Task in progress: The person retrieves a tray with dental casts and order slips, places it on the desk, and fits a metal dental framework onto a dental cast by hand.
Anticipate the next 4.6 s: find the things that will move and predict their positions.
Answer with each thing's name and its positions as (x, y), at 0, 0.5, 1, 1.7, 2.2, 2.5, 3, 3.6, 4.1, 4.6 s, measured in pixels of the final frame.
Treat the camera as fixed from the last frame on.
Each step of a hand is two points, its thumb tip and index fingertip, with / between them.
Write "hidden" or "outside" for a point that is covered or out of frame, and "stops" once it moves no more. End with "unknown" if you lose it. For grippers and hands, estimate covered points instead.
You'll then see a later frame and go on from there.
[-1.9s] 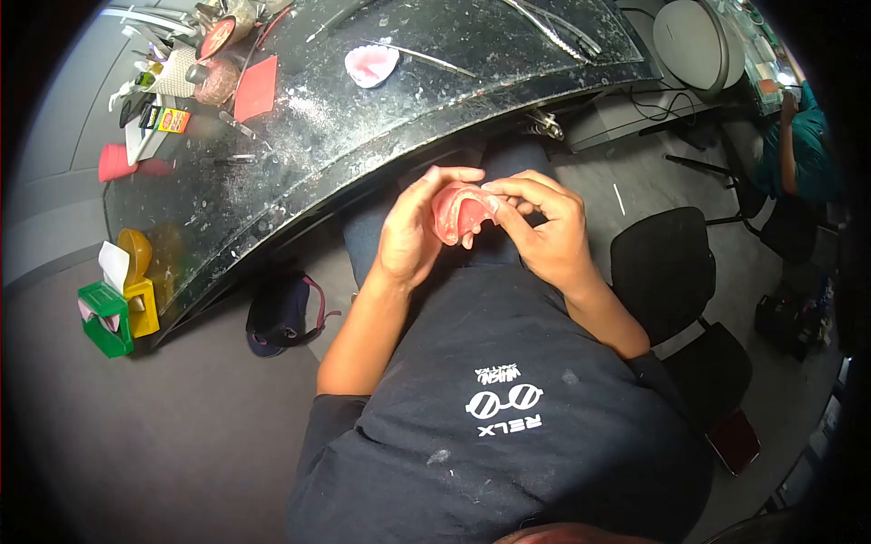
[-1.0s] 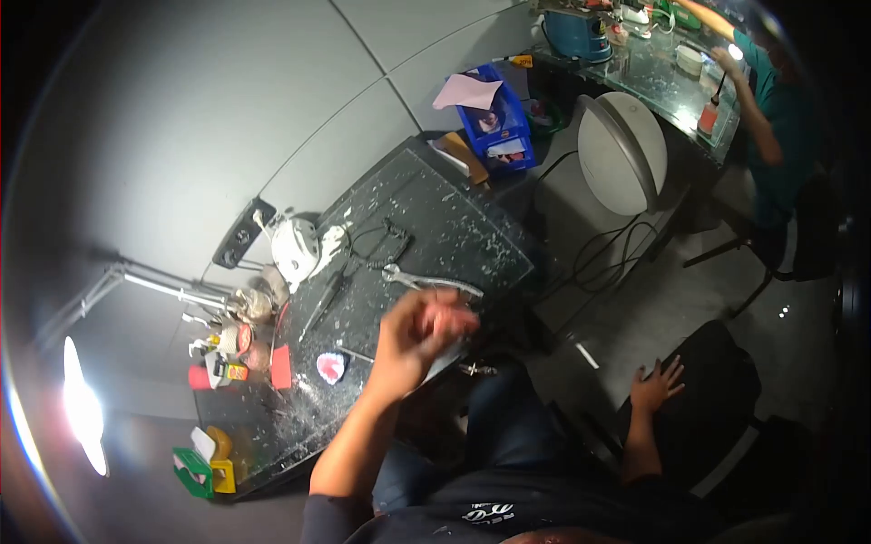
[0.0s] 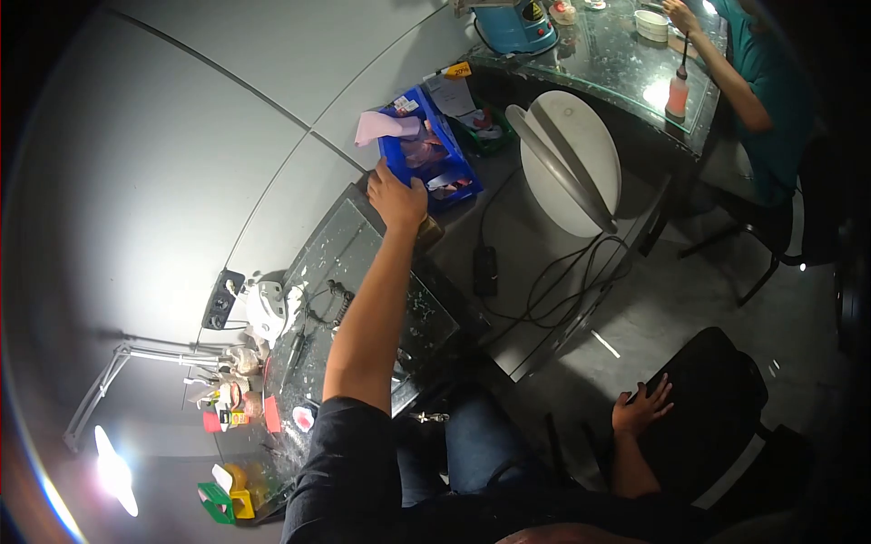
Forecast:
pink wax denture base: (425, 147) (424, 150) (425, 146) (427, 145) (418, 145) (407, 136) (403, 141) (419, 131) stops
blue plastic bin with pink slip: (415, 139) (415, 139) (412, 135) (415, 134) (407, 133) (393, 123) (395, 124) (411, 122) (417, 114) (417, 115)
left hand: (413, 176)/(382, 156) (424, 179)/(394, 172) (406, 151)/(398, 160) (393, 143)/(400, 152) (382, 141)/(389, 152) (368, 139)/(380, 149) (365, 139)/(378, 144) (376, 131)/(391, 139) (381, 126)/(392, 133) (384, 128)/(396, 135)
right hand: (629, 392)/(641, 383) (632, 389)/(642, 381) (632, 387)/(642, 380) (633, 391)/(641, 382) (633, 391)/(642, 381) (633, 390)/(642, 381) (633, 390)/(642, 380) (568, 312)/(567, 306) (453, 193)/(452, 181) (449, 196)/(445, 178)

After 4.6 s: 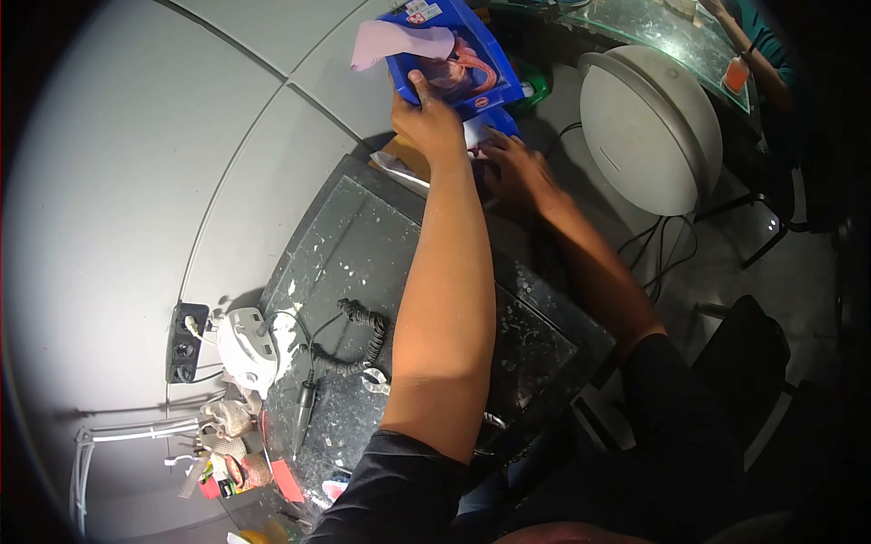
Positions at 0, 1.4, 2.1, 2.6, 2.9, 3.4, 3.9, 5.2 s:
pink wax denture base: (465, 71) (457, 75) (460, 79) (467, 92) (467, 95) (458, 97) (444, 110) (453, 100)
blue plastic bin with pink slip: (448, 57) (439, 66) (440, 70) (446, 80) (447, 78) (438, 79) (437, 86) (433, 87)
small white paper slip: (478, 133) (501, 110) (469, 137) (474, 157) stops
green plastic tray: (531, 86) (531, 86) (531, 86) (531, 86) (531, 86) (531, 86) (531, 86) (521, 102)
order slips with yellow 20% tag: (478, 39) (478, 39) (478, 39) (478, 39) (478, 39) (478, 39) (478, 39) (492, 53)
left hand: (413, 65)/(424, 80) (402, 73)/(402, 85) (407, 75)/(409, 86) (415, 85)/(418, 92) (416, 84)/(422, 90) (404, 94)/(399, 108) (403, 103)/(400, 117) (407, 105)/(389, 117)
right hand: (491, 164)/(482, 141) (514, 120)/(506, 90) (496, 158)/(495, 147) (516, 136)/(516, 130) (516, 145)/(516, 139) (502, 148)/(504, 147) (508, 147)/(508, 146) (512, 115)/(550, 83)

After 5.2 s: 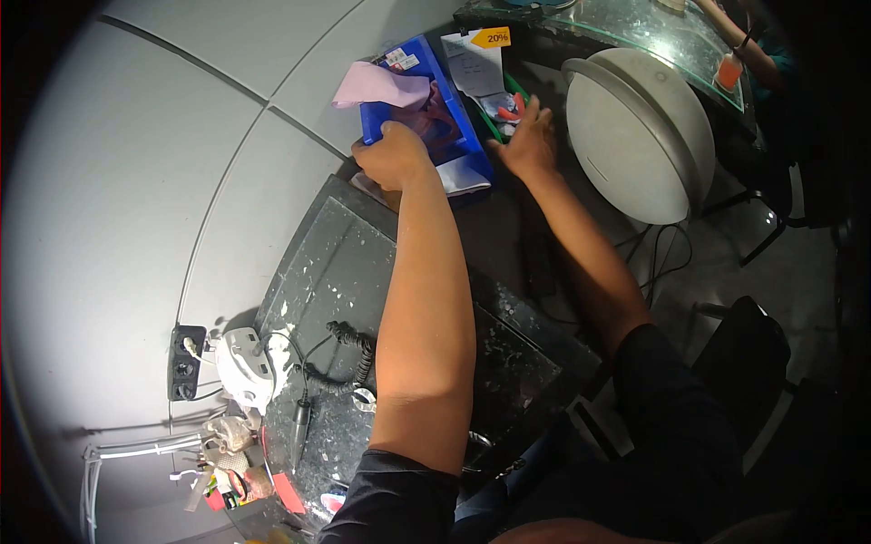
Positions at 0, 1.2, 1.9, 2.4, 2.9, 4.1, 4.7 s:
green plastic tray: (505, 113) (715, 532) outside outside (309, 538) stops
order slips with yellow 20% tag: (475, 63) hidden outside (250, 536) (243, 449) (253, 458) (250, 507)
plain pale blue dental cast: (498, 105) (701, 412) outside (318, 513) hidden hidden hidden
dental cast with red wax rim: (513, 110) (732, 416) outside (337, 530) (328, 472) (328, 472) hidden
small dental cast with pink palate: (333, 503) (333, 503) (333, 503) (333, 507) hidden (291, 518) (291, 518)
left hand: (388, 124)/(371, 136) (389, 134)/(346, 144) (356, 491)/(350, 479) (345, 516)/(329, 511) (280, 496)/(263, 487) (332, 502)/(288, 482) (307, 507)/(281, 490)
right hand: (496, 126)/(534, 92) (638, 473)/(786, 452) outside (343, 524)/(345, 515) (308, 456)/(297, 435) (258, 439)/(259, 427) (244, 464)/(253, 463)

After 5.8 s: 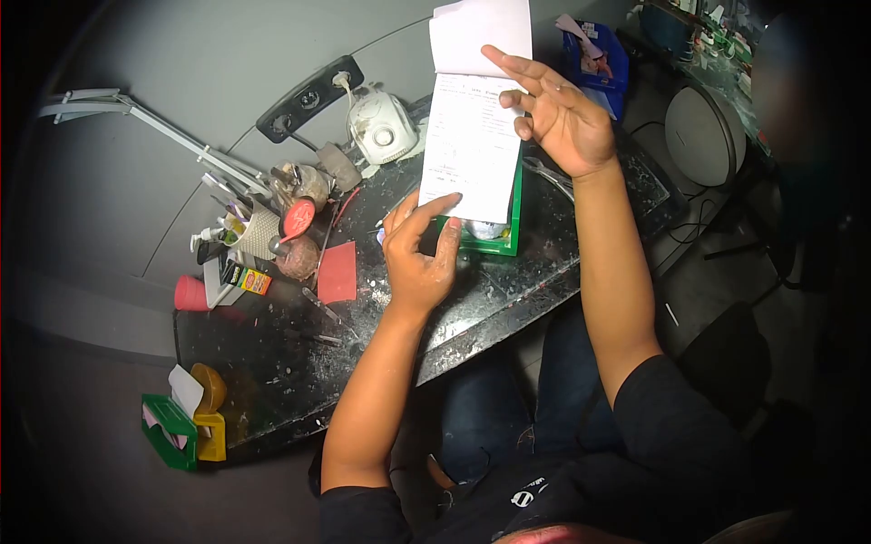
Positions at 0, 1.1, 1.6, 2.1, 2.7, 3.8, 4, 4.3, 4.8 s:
green plastic tray: (490, 224) (478, 203) (476, 242) (487, 237) stops
order slips with yellow 20% tag: (474, 125) (437, 128) (366, 113) (403, 126) (419, 126) (410, 130) (410, 131) (412, 128) (421, 125)
plain pale blue dental cast: hidden (475, 186) (460, 237) (475, 197) (551, 217) stops
dental cast with red wax rim: hidden (487, 209) (483, 261) (474, 247) (474, 247) (570, 158) (578, 169) (577, 162) (578, 153)
metal dental framework: hidden hidden hidden hidden hidden (494, 223) (494, 223) (494, 223) (529, 197)
left hand: (457, 218)/(452, 197) (357, 224)/(384, 166) (256, 252)/(301, 150) (300, 229)/(345, 146) (345, 215)/(344, 151) (349, 202)/(341, 156) stops
right hand: (556, 80)/(502, 55) (506, 226)/(512, 204) (509, 243)/(510, 223) (473, 199)/(467, 176) (552, 196)/(558, 189) (556, 158)/(574, 155) (563, 172)/(582, 170) (564, 166)/(585, 142) (500, 215)/(483, 211)

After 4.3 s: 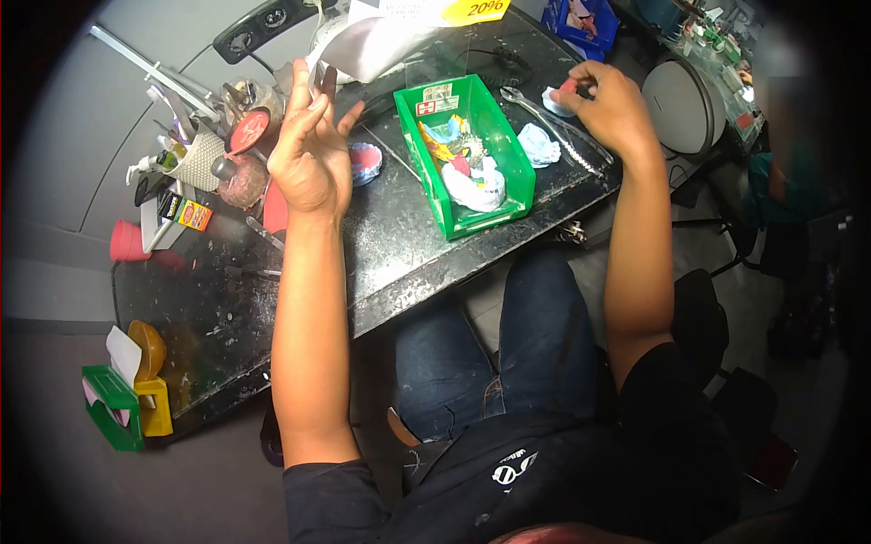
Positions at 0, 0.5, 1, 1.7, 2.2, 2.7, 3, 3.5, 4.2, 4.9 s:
order slips with yellow 20% tag: (395, 34) (405, 31) (410, 32) (417, 34) (413, 50) (464, 104) stops
plain pale blue dental cast: (539, 146) (539, 146) (539, 146) (535, 148) (569, 170) (589, 273) (565, 308) (551, 313) (552, 323) (549, 322)
metal dental framework: (470, 147) (511, 123) (553, 100) (533, 139) (568, 155) (578, 254) (554, 291) (551, 296) (544, 312) (541, 313)
right hand: (553, 95)/(575, 77) (480, 135)/(461, 130) (544, 98)/(552, 99) (528, 134)/(538, 132) (571, 152)/(578, 147) (591, 253)/(602, 243) (564, 292)/(572, 278) (562, 293)/(564, 284) (557, 302)/(555, 292) (555, 293)/(550, 292)

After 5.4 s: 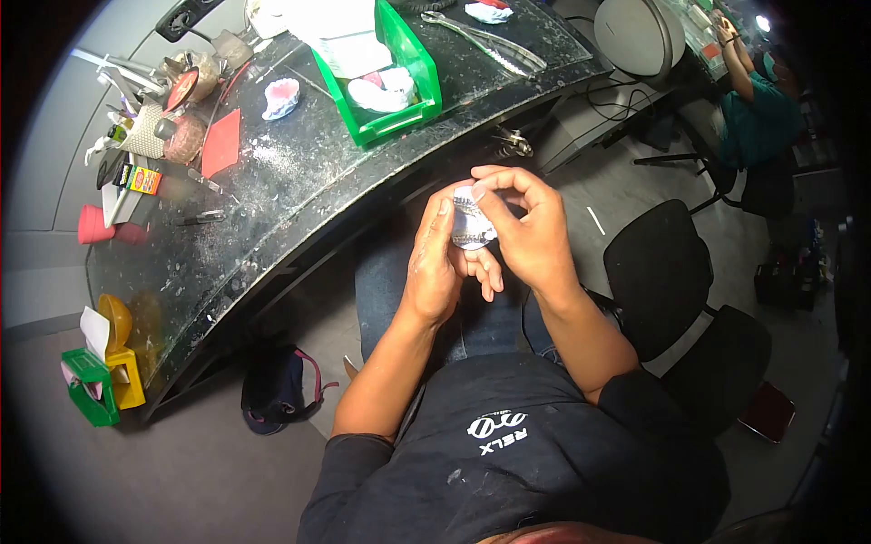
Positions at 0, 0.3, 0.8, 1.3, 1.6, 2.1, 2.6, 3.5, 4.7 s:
plain pale blue dental cast: (472, 218) (469, 212) (473, 213) (473, 215) (472, 217) (474, 222) (475, 224) (450, 218) (460, 225)
metal dental framework: (472, 219) (468, 214) (470, 214) (470, 217) (470, 216) (484, 210) (477, 220) (453, 231) (462, 216)
left hand: (441, 197)/(475, 184) (471, 220)/(464, 178) (479, 225)/(465, 176) (481, 227)/(466, 176) (479, 226)/(468, 179) (469, 217)/(475, 184) (462, 212)/(471, 198) (419, 210)/(444, 174) (444, 215)/(466, 186)
right hand: (479, 186)/(479, 185) (487, 195)/(485, 184) (488, 208)/(491, 192) (494, 210)/(494, 195) (492, 214)/(493, 198) (497, 212)/(496, 203) (484, 220)/(486, 203) (470, 236)/(487, 208) (482, 214)/(491, 205)

